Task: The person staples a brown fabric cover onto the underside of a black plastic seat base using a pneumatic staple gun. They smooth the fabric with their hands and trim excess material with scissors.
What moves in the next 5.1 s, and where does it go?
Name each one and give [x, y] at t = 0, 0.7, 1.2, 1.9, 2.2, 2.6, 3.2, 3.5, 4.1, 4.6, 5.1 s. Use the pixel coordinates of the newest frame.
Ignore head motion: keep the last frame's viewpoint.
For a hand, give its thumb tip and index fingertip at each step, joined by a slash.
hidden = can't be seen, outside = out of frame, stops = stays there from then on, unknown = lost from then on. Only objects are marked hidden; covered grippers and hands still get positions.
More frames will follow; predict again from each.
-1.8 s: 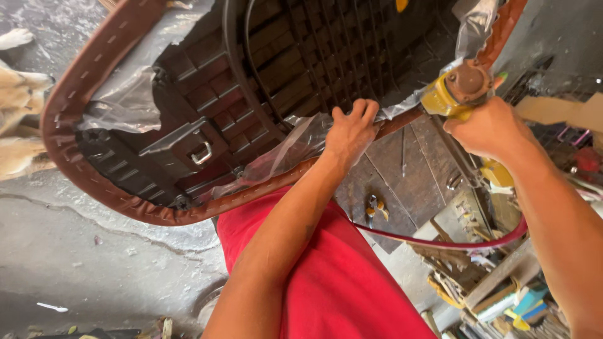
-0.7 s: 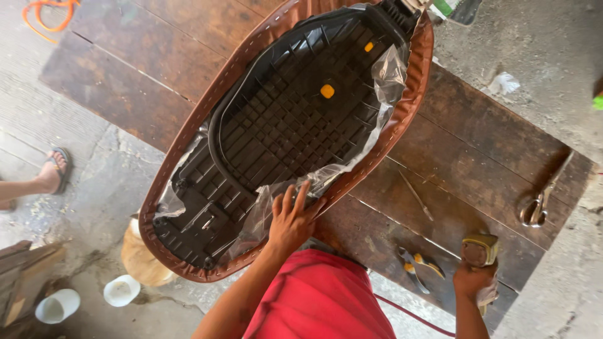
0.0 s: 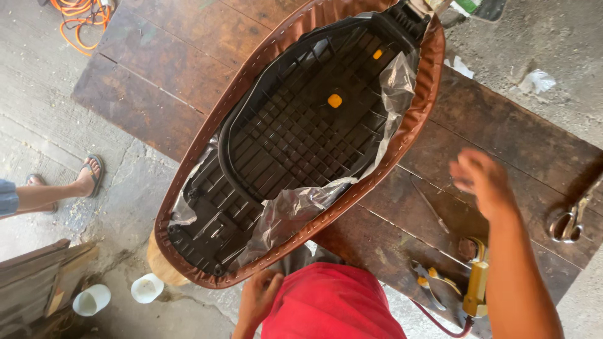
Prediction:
black seat base with brown cover: [297, 143] [313, 171] [262, 158] [285, 167] [281, 167] [278, 166] [261, 176] [257, 172] [258, 174] [259, 178] [262, 178]
thin metal screwdriver: [431, 206] [431, 206] [431, 206] [431, 206] [431, 206] [431, 206] [425, 204] [420, 228] [409, 283] [401, 280] [406, 284]
left hand: [279, 275]/[281, 273] [193, 262]/[195, 257] [144, 156]/[147, 154] [380, 248]/[379, 236] [379, 248]/[374, 238] [362, 265]/[379, 234] [334, 284]/[356, 256] [338, 285]/[359, 257] stops
right hand: [462, 154]/[459, 148] [430, 235]/[431, 223] [323, 284]/[319, 278] [398, 246]/[393, 238] [389, 238]/[391, 233] [418, 265]/[424, 259] [422, 206]/[427, 193] [444, 268]/[442, 257] [414, 285]/[409, 280] [409, 292]/[403, 285] [404, 286]/[402, 282]

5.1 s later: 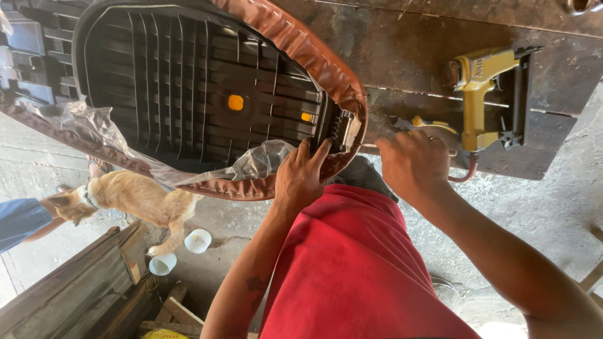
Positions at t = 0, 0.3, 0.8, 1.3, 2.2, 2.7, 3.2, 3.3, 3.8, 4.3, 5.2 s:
thin metal screwdriver: [384, 145] [385, 145] [397, 139] [389, 139] [412, 153] [415, 125] [394, 148] [391, 148] [414, 134] [433, 126] [424, 104]
left hand: [319, 174]/[327, 138] [319, 174]/[327, 138] [322, 178]/[325, 139] [321, 177]/[325, 139] [317, 177]/[323, 139] [344, 153]/[334, 146] [336, 142]/[330, 142] [338, 141]/[332, 142] [338, 141]/[333, 141] [352, 146]/[333, 141] [345, 136]/[336, 136]
right hand: [387, 149]/[386, 147] [379, 151]/[378, 146] [374, 146]/[378, 139] [350, 149]/[366, 145] [385, 144]/[385, 155] [404, 130]/[398, 114] [373, 151]/[372, 140] [372, 146]/[362, 133] [371, 152]/[365, 148] [399, 120]/[399, 114] [432, 124]/[446, 102]

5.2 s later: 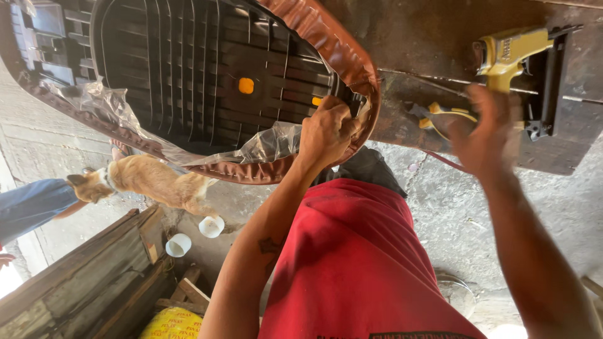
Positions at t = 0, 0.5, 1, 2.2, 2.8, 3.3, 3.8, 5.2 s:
black seat base with brown cover: [186, 71] [184, 73] [184, 73] [210, 83] [215, 82] [211, 80] [209, 82] [210, 86]
yellow pneumatic staple gun: [511, 77] [511, 77] [515, 79] [448, 132] [435, 137] [461, 120] [473, 115] [448, 110]
left hand: [358, 122]/[349, 122] [359, 122]/[352, 122] [363, 123]/[359, 121] [387, 120]/[383, 114] [389, 122]/[385, 117] [388, 119]/[385, 115] [385, 116]/[383, 112] [393, 98]/[383, 90]
right hand: [453, 111]/[469, 87] [396, 146]/[391, 143] [484, 100]/[548, 56] [441, 154]/[456, 145] [435, 159]/[436, 140] [458, 142]/[461, 116] [474, 139]/[483, 116] [456, 129]/[452, 93]

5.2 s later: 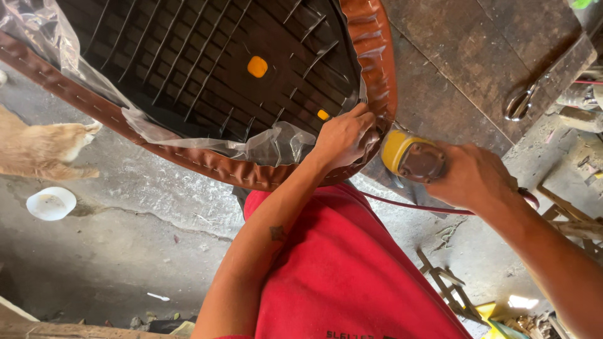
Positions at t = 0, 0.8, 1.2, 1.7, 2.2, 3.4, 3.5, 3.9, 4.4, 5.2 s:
black seat base with brown cover: [179, 36] [179, 25] [175, 28] [181, 28] [182, 29] [208, 18] [205, 16] [215, 22] [203, 25] [222, 26]
yellow pneumatic staple gun: [429, 168] [421, 205] [406, 202] [397, 215] [415, 227] [446, 165] [439, 162] [448, 155] [443, 148] [443, 150]
left hand: [376, 137]/[370, 127] [342, 167]/[339, 158] [347, 167]/[349, 157] [347, 171]/[348, 160] [348, 167]/[353, 161] [329, 174]/[343, 162] [328, 172]/[341, 160] [324, 176]/[330, 158] [320, 179]/[336, 163] [306, 190]/[308, 174]
right hand: [422, 181]/[421, 151] [402, 209]/[405, 218] [387, 207]/[395, 223] [380, 218]/[385, 201] [396, 229]/[402, 230] [430, 156]/[449, 156] [422, 160]/[453, 146] [432, 146]/[460, 144] [414, 138]/[460, 136] [413, 155]/[461, 141]

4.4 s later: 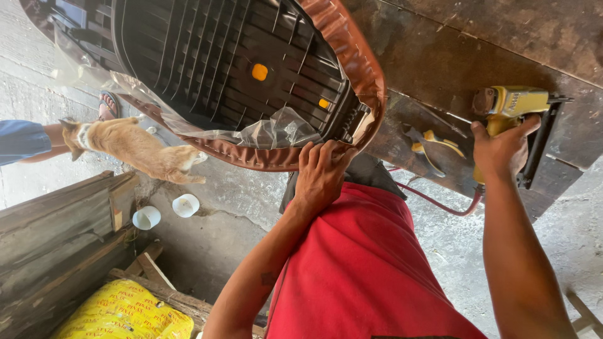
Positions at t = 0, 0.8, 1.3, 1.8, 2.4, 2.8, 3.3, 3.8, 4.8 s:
black seat base with brown cover: [203, 47] [206, 43] [205, 42] [205, 42] [205, 42] [205, 42] [205, 42] [205, 42] [190, 40]
yellow pneumatic staple gun: [511, 124] [508, 127] [503, 136] stops
large metal scissors: outside outside outside outside outside [595, 23] [597, 6] [533, 91] [428, 130]
left hand: [340, 168]/[352, 149] [324, 178]/[320, 161] [235, 168]/[226, 159] [280, 174]/[280, 165] [260, 215]/[253, 209] [266, 226]/[259, 221] [252, 212]/[250, 202] [202, 136]/[206, 125] [204, 121]/[209, 116]
right hand: [471, 119]/[542, 106] [472, 139]/[539, 112] [397, 150]/[401, 145] [381, 206]/[380, 197] [561, 48]/[587, 42] [553, 38]/[580, 35] [548, 23]/[574, 27] [555, 36]/[564, 53] [402, 87]/[409, 85]

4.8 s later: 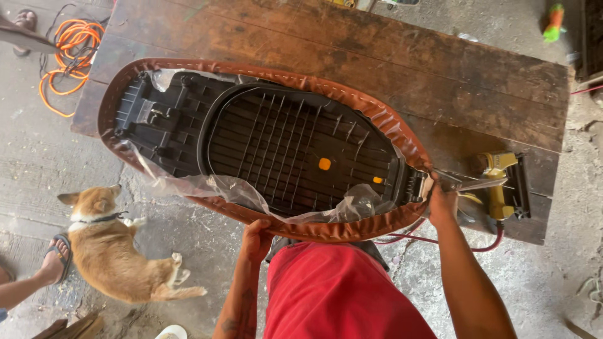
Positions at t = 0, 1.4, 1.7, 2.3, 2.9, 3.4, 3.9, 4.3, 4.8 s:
black seat base with brown cover: [269, 151] [303, 129] [304, 130] [310, 130] [320, 131] [317, 130] [319, 131] stops
large metal scissors: [466, 186] [414, 279] [422, 292] [436, 303] [406, 295] [414, 289] [418, 273] [404, 277] [404, 265]
left hand: [269, 216]/[273, 211] [334, 209]/[333, 202] [372, 213]/[356, 221] [372, 220]/[369, 224] [386, 230]/[380, 234] [378, 230]/[375, 235] [370, 233]/[367, 237] [382, 225]/[364, 234] [376, 220]/[367, 231]
right hand: [433, 162]/[431, 161] [399, 305]/[405, 289] [408, 314]/[407, 300] [460, 331]/[411, 329] [428, 314]/[380, 316] [422, 307]/[397, 328] [424, 289]/[398, 304] [399, 299]/[387, 306] [404, 287]/[384, 291]

